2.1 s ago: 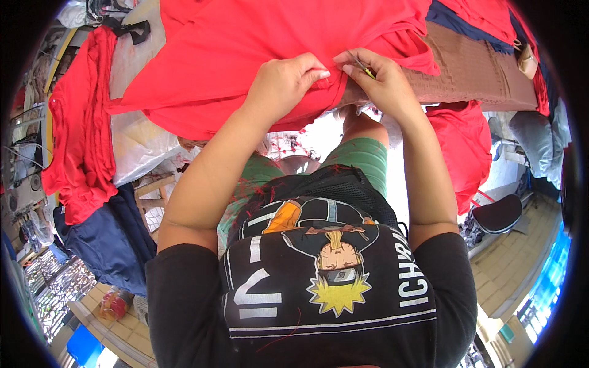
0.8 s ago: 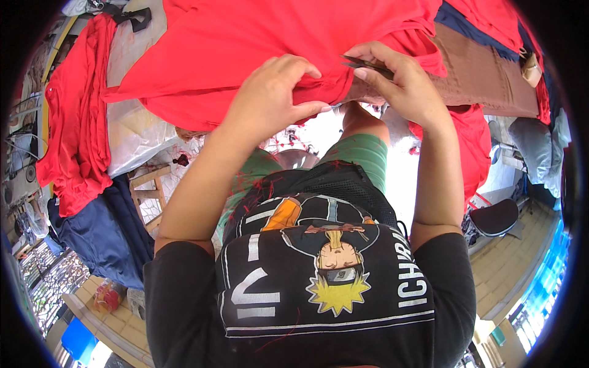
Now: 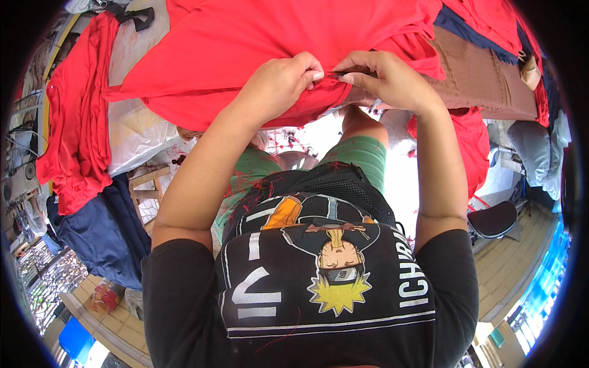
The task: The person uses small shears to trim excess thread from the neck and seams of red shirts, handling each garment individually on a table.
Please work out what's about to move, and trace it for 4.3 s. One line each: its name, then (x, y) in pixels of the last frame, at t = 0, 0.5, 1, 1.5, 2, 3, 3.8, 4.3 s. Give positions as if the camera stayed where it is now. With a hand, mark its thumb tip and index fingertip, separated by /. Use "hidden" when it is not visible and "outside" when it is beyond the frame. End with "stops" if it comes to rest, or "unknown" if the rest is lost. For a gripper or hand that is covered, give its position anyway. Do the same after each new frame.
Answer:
small thread shears: (348, 75) (337, 76) (388, 56) (347, 82) (349, 66) (365, 59) (351, 63) (373, 27)
red shirt: (271, 51) (269, 50) (257, 54) (273, 44) (272, 39) (269, 50) (276, 38) (261, 33)
left hand: (317, 75)/(313, 73) (317, 73)/(315, 71) (261, 148)/(250, 143) (314, 96)/(307, 93) (303, 68)/(303, 70) (258, 131)/(246, 123) (334, 95)/(320, 77) (301, 81)/(325, 58)
right hand: (346, 80)/(339, 72) (345, 80)/(334, 73) (381, 62)/(370, 48) (342, 95)/(336, 72) (333, 68)/(340, 62) (354, 61)/(357, 46) (347, 65)/(343, 51) (342, 21)/(350, 12)

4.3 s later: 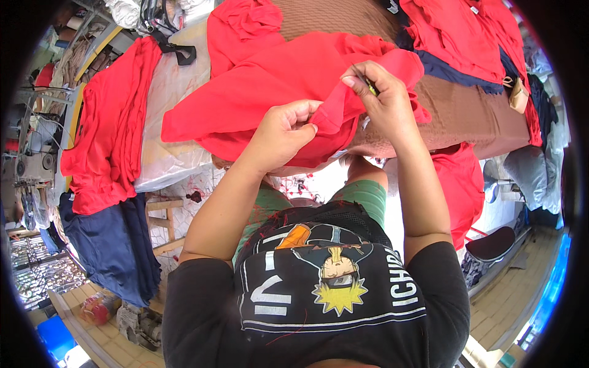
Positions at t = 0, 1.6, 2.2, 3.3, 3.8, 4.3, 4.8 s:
small thread shears: (368, 85) (363, 114) (372, 146) (407, 116) (444, 86) (415, 86) (480, 109)
red shirt: (290, 87) (293, 89) (304, 97) (284, 103) (304, 92) (290, 96) (315, 74)
left hand: (317, 127)/(335, 110) (326, 113)/(326, 97) (284, 75)/(283, 60) (221, 139)/(209, 125) (234, 156)/(240, 139) (288, 272)/(312, 230) (182, 112)/(180, 111)
right hand: (347, 81)/(352, 74) (352, 125)/(356, 99) (372, 184)/(356, 158) (393, 120)/(403, 109) (434, 89)/(438, 82) (408, 88)/(413, 78) (453, 106)/(451, 106)

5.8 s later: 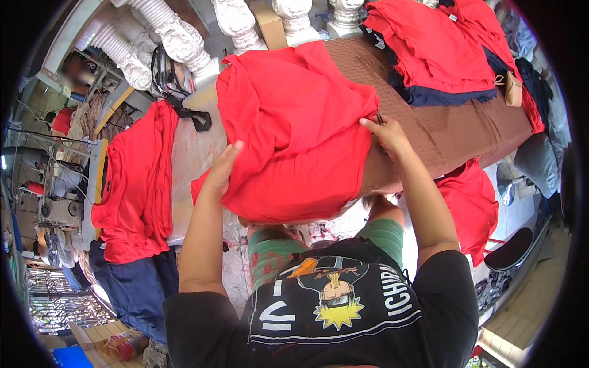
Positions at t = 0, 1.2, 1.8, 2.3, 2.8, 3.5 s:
small thread shears: (379, 119) (550, 255) (426, 140) (382, 138) (401, 133) (304, 150)
red shirt: (294, 133) (499, 229) (459, 214) stops
red shirt: (252, 90) (252, 90) (252, 90) (249, 89) (304, 112) (298, 114)
left hand: (238, 140)/(249, 141) (462, 201)/(463, 187) (356, 206)/(359, 192) (248, 65)/(247, 62) (228, 87)/(227, 87) (257, 168)/(239, 158)
right hand: (361, 121)/(368, 125) (550, 239)/(551, 243) (422, 144)/(424, 138) (371, 136)/(375, 134) (391, 130)/(393, 127) (297, 158)/(304, 151)

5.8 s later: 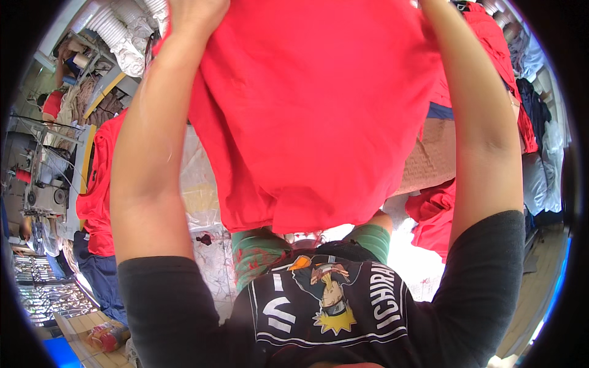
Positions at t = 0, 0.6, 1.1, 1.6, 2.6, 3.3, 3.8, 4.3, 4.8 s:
small thread shears: hidden (403, 148) (394, 157) (403, 112) (400, 158) (377, 197) (366, 185) (379, 180) (354, 181)
red shirt: (308, 110) (302, 155) (298, 162) (305, 148) (304, 149) (304, 149) (290, 149) (299, 152) (291, 152)
left hand: outside outside (317, 312)/(346, 287) (203, 126)/(203, 120) (316, 190)/(312, 179) (231, 154)/(227, 149) (336, 193)/(339, 178) (303, 201)/(302, 196) (335, 188)/(332, 174)

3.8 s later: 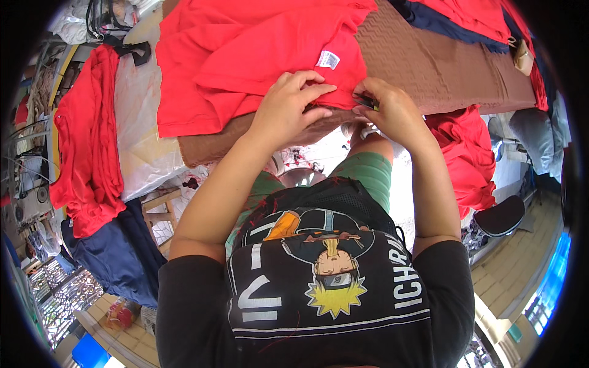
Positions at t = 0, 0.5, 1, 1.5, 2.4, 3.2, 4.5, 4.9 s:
small thread shears: (366, 101) (384, 95) (350, 95) (345, 97) (338, 102) (336, 92) (362, 75) (376, 96)
red shirt: (258, 57) (268, 58) (260, 61) (258, 65) (258, 64) (260, 59) (256, 71) (256, 71)
left hand: (326, 111)/(329, 91) (278, 123)/(277, 116) (324, 104)/(319, 87) (317, 84)/(313, 83) (305, 104)/(302, 98) (305, 88)/(307, 78) (264, 132)/(249, 124) (245, 149)/(243, 142)
right hand: (361, 109)/(361, 93) (373, 104)/(375, 86) (339, 98)/(343, 92) (338, 102)/(340, 91) (333, 109)/(335, 98) (328, 94)/(330, 87) (351, 82)/(352, 68) (364, 101)/(367, 82)

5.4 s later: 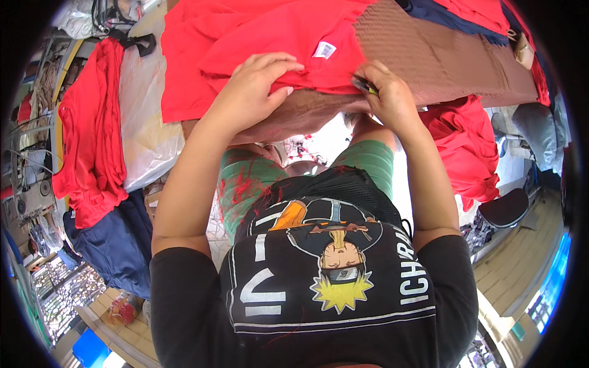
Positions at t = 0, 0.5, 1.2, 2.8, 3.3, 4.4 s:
small thread shears: (365, 86) (377, 75) (380, 84) (342, 78) (363, 49) hidden
left hand: (290, 89)/(300, 72) (288, 55)/(284, 43) (325, 54)/(324, 54) (313, 41)/(316, 45) (236, 148)/(258, 124) (232, 117)/(230, 102)
right hand: (360, 82)/(360, 72) (361, 73)/(360, 64) (366, 83)/(370, 71) (336, 82)/(335, 73) (358, 52)/(359, 40) (432, 45)/(439, 36)

